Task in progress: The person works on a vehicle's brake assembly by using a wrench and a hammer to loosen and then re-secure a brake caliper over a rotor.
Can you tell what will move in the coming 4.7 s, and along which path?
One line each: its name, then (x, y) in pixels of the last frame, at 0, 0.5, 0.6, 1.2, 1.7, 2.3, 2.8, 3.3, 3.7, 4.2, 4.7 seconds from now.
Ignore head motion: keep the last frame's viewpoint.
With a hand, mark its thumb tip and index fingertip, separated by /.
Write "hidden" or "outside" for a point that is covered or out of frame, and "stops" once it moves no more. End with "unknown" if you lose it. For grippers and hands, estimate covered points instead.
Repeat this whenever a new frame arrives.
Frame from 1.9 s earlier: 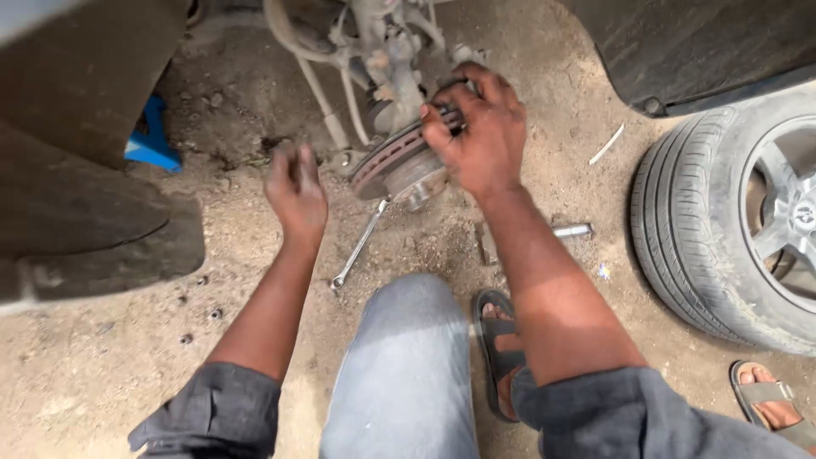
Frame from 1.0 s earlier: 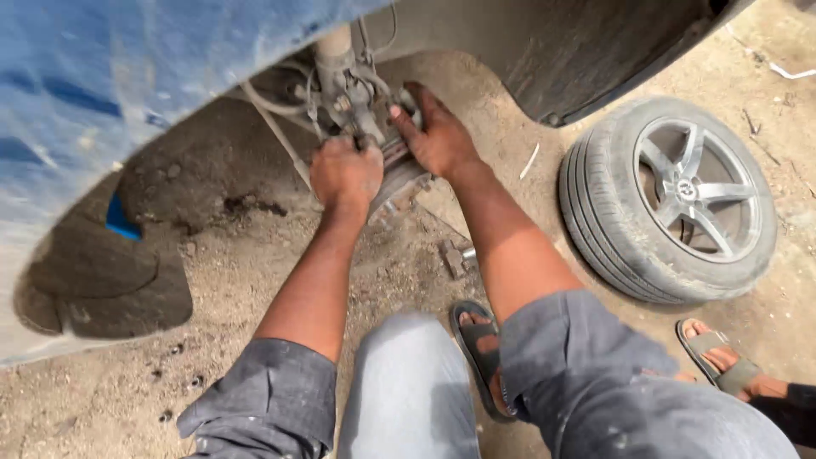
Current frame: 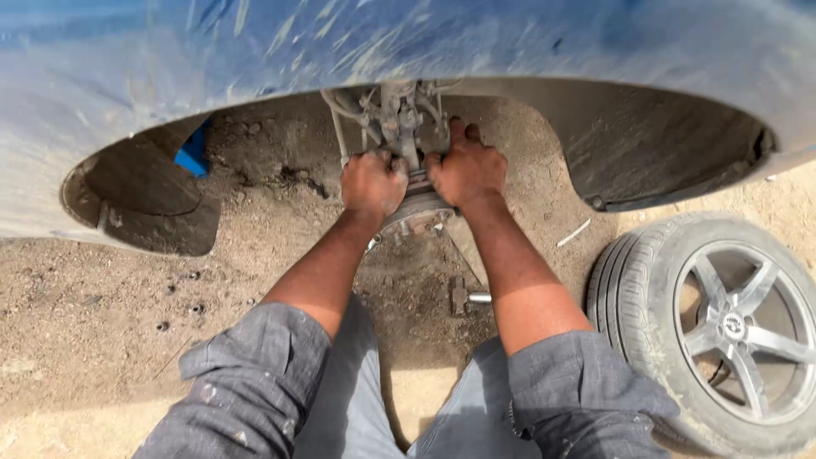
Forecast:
left hand: (399, 170)/(383, 173) (397, 168)/(381, 172) (398, 168)/(381, 171) (402, 164)/(381, 163) (404, 161)/(384, 162) (401, 161)/(383, 164) (403, 157)/(383, 159) (396, 159)/(387, 169) (398, 158)/(382, 156) (394, 160)/(385, 163) (383, 153)/(380, 158)
right hand: (430, 152)/(459, 117) (429, 149)/(454, 117) (429, 148)/(454, 116) (434, 148)/(459, 115) (434, 148)/(459, 115) (433, 149)/(458, 116) (429, 144)/(458, 118) (454, 134)/(455, 136) (452, 135)/(447, 136) (452, 140)/(449, 143) (446, 141)/(449, 137)

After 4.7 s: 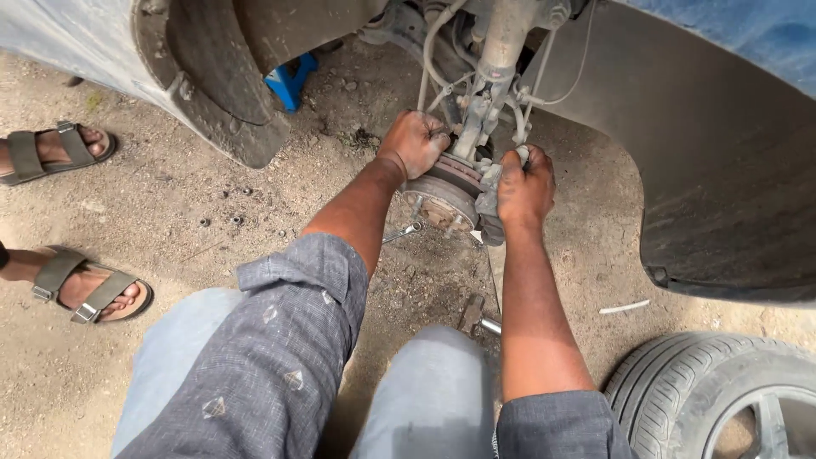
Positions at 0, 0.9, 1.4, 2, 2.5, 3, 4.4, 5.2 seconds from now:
silver ring wrench: (396, 235) (396, 235) hidden hidden (504, 284) (520, 223) hidden (519, 200)
left hand: (444, 139)/(439, 144) (438, 148)/(434, 131) (464, 166)/(460, 156) (470, 168)/(462, 154) (471, 158)/(462, 143) (379, 138)/(392, 145) (474, 95)/(451, 126) (471, 103)/(445, 135)
right hand: (510, 155)/(517, 154) (513, 169)/(517, 168) (392, 263)/(398, 249) (379, 259)/(384, 248) (502, 299)/(497, 298) (517, 223)/(514, 227) (499, 229)/(500, 233) (515, 215)/(512, 215)

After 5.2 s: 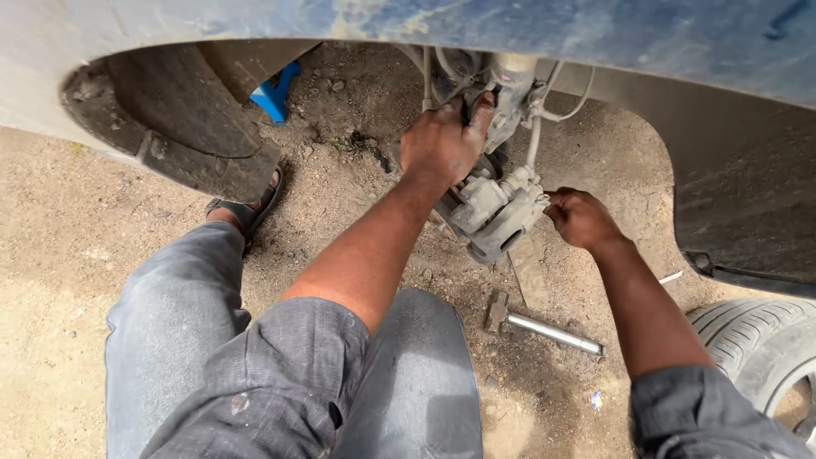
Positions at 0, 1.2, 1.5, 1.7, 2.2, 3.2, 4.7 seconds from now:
silver ring wrench: (548, 194) (528, 171) (523, 165) (535, 169) hidden hidden (533, 246)
left hand: (487, 103)/(459, 139) (485, 105)/(455, 132) (482, 104)/(456, 139) (480, 104)/(452, 130) (486, 103)/(462, 115) (494, 112)/(478, 149) (491, 118)/(472, 162)
right hand: (547, 212)/(542, 211) (542, 229)/(546, 232) (550, 165)/(528, 159) (542, 170)/(525, 163) (554, 214)/(553, 209) (561, 226)/(560, 220) (531, 257)/(538, 263)

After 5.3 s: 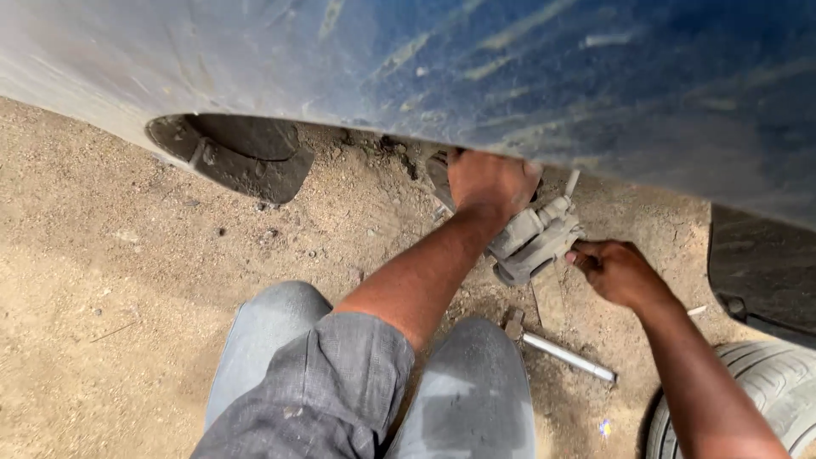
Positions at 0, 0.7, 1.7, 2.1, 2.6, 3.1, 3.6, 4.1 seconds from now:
silver ring wrench: (564, 244) (578, 215) (595, 244) (601, 197) (577, 267) (594, 244) (599, 208) (598, 238)
left hand: (542, 135)/(507, 160) (537, 128)/(511, 164) stops
right hand: (569, 259)/(570, 254) (585, 221)/(578, 208) (594, 235)/(590, 238) (596, 190)/(583, 195) (576, 252)/(566, 250) (589, 239)/(582, 237) (582, 199)/(573, 202) (584, 220)/(583, 221)

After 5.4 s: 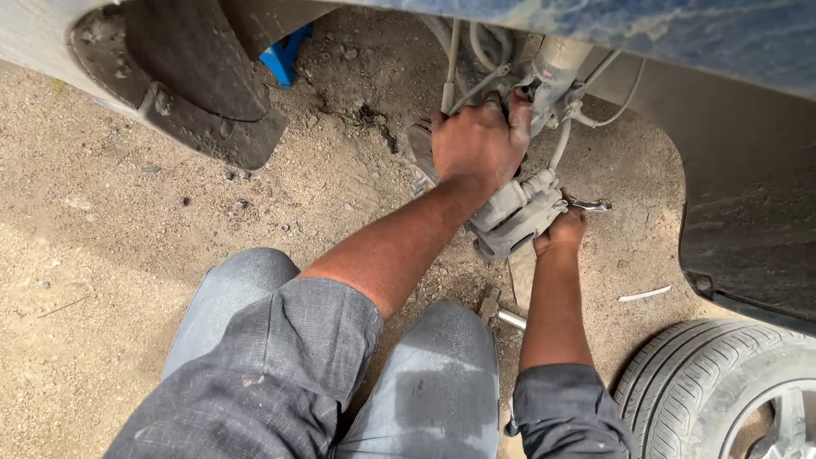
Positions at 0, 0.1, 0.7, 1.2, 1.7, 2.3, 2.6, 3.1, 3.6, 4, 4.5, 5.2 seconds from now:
silver ring wrench: (580, 204) (575, 212) (581, 160) (579, 224) (578, 141) (588, 193) (584, 133) (559, 264) (549, 267) (586, 182) (556, 258) (584, 219)
right hand: (575, 202)/(563, 188) (570, 204)/(564, 194) (562, 156)/(561, 155) (567, 214)/(563, 205) (568, 142)/(564, 138) (567, 182)/(570, 180) (567, 137)/(563, 134) (549, 238)/(540, 223) (544, 238)/(538, 221) (570, 170)/(564, 172) (544, 230)/(540, 226) (559, 209)/(566, 200)

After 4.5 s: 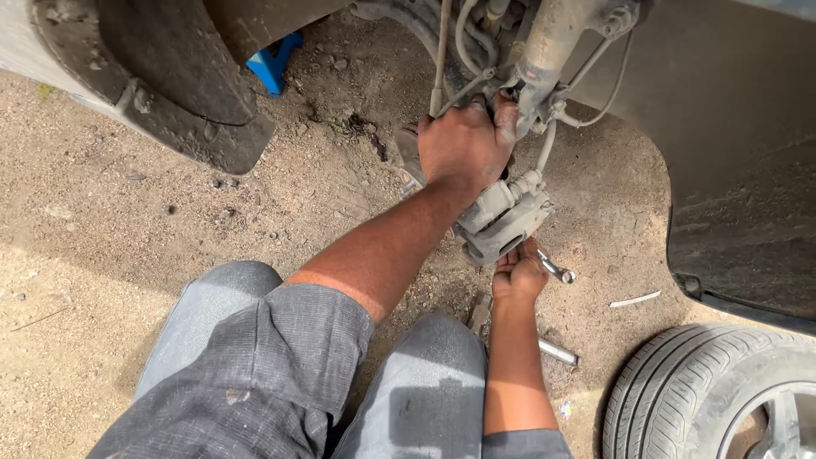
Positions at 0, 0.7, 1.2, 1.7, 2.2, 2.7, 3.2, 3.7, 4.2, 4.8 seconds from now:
silver ring wrench: (547, 263) (573, 225) (569, 219) (573, 213) (571, 147) (575, 208) (580, 203) (567, 263) (589, 201) (556, 276)
left hand: (511, 98)/(485, 143) (512, 99)/(486, 142) (511, 93)/(486, 140) (515, 100)/(484, 148) (515, 99)/(491, 145) (514, 100)/(487, 155) (515, 105)/(492, 148) (516, 106)/(493, 152) (517, 112)/(495, 160) (515, 107)/(492, 154)
right hand: (534, 235)/(530, 231) (549, 215)/(556, 206) (552, 202)/(545, 193) (562, 205)/(558, 200) (553, 155)/(546, 152) (548, 201)/(535, 193) (550, 191)/(536, 185) (546, 238)/(534, 224) (570, 201)/(560, 194) (543, 246)/(533, 230)

